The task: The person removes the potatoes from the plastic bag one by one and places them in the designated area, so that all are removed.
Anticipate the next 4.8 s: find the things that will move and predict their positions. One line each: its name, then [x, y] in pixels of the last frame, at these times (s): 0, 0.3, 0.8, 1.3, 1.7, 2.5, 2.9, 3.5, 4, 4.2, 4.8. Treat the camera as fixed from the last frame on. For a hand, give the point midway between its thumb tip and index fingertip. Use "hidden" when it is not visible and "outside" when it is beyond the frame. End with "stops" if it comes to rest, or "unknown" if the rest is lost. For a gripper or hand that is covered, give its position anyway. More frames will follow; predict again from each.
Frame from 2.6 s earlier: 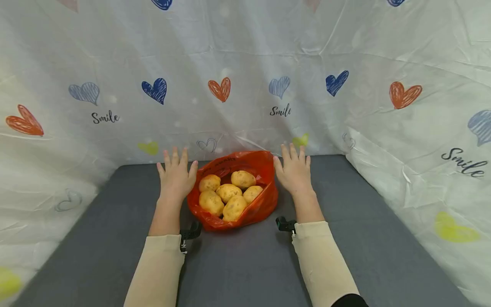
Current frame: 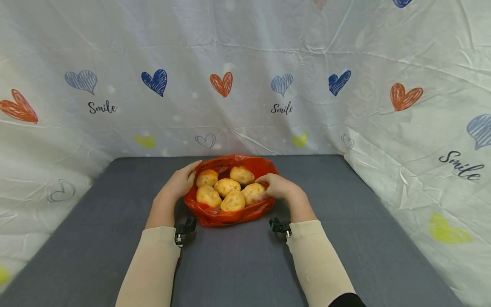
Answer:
yellow potato: [254, 193] [255, 191] [257, 174] [272, 163] [286, 160] [302, 171] [299, 175] [297, 180] stops
right hand: [254, 191] [257, 187] [263, 171] [277, 160] [294, 159] [308, 169] [307, 174] [307, 178] [308, 174] [308, 167] [274, 157]

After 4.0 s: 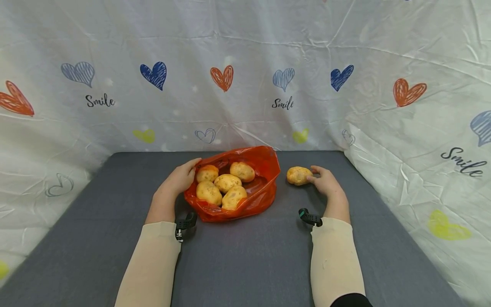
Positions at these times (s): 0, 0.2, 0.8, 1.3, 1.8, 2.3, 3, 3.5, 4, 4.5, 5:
yellow potato: [234, 198] [234, 198] [234, 198] [234, 198] [233, 198] [234, 194] [243, 177] [261, 167] [285, 160] [308, 162] [324, 169]
right hand: [308, 171] [309, 163] [275, 153] [240, 183] [235, 195] [236, 190] [249, 171] [267, 162] [293, 157] [315, 158] [332, 165]

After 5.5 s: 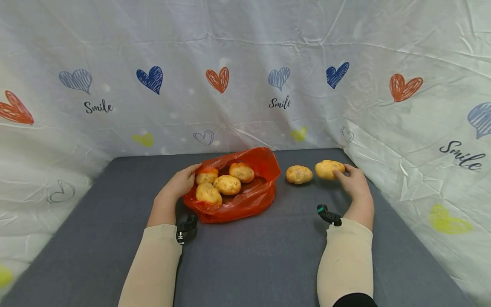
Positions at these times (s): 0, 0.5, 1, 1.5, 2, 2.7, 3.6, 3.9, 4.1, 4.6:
right hand: [339, 166] [337, 171] [337, 171] [337, 167] [317, 146] [258, 154] [231, 185] stops

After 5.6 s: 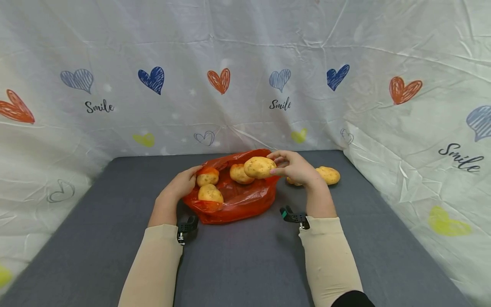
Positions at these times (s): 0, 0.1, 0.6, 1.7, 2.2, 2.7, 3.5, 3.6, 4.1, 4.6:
yellow potato: [259, 167] [265, 168] [288, 167] [301, 193] stops
right hand: [266, 165] [271, 165] [295, 168] [308, 192] [310, 188] [310, 172] [276, 158] [267, 158] [245, 170] [243, 177]

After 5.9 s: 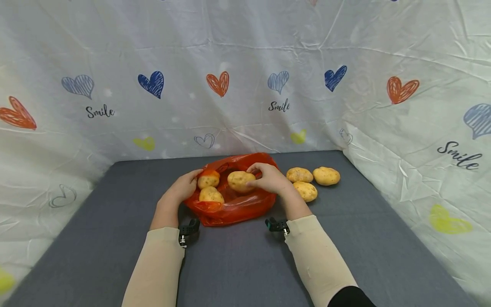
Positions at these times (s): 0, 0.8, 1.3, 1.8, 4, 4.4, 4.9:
yellow potato: [241, 182] [256, 175] [276, 174] [301, 174] hidden [333, 190] [333, 190]
right hand: [244, 179] [260, 169] [281, 168] [308, 167] unknown

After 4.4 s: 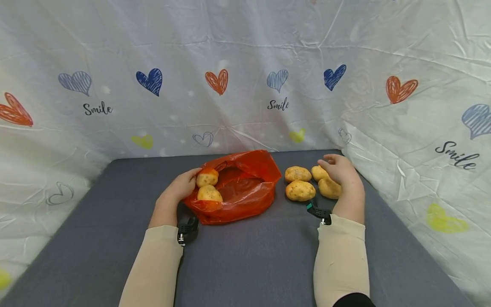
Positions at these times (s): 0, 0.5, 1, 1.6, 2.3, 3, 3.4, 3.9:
yellow potato: [209, 196] [209, 196] [209, 196] [209, 196] [209, 196] [224, 191] [230, 194] [253, 197]
right hand: [320, 159] [276, 156] [233, 176] [217, 198] [214, 206] [227, 191] [234, 196] [260, 200]

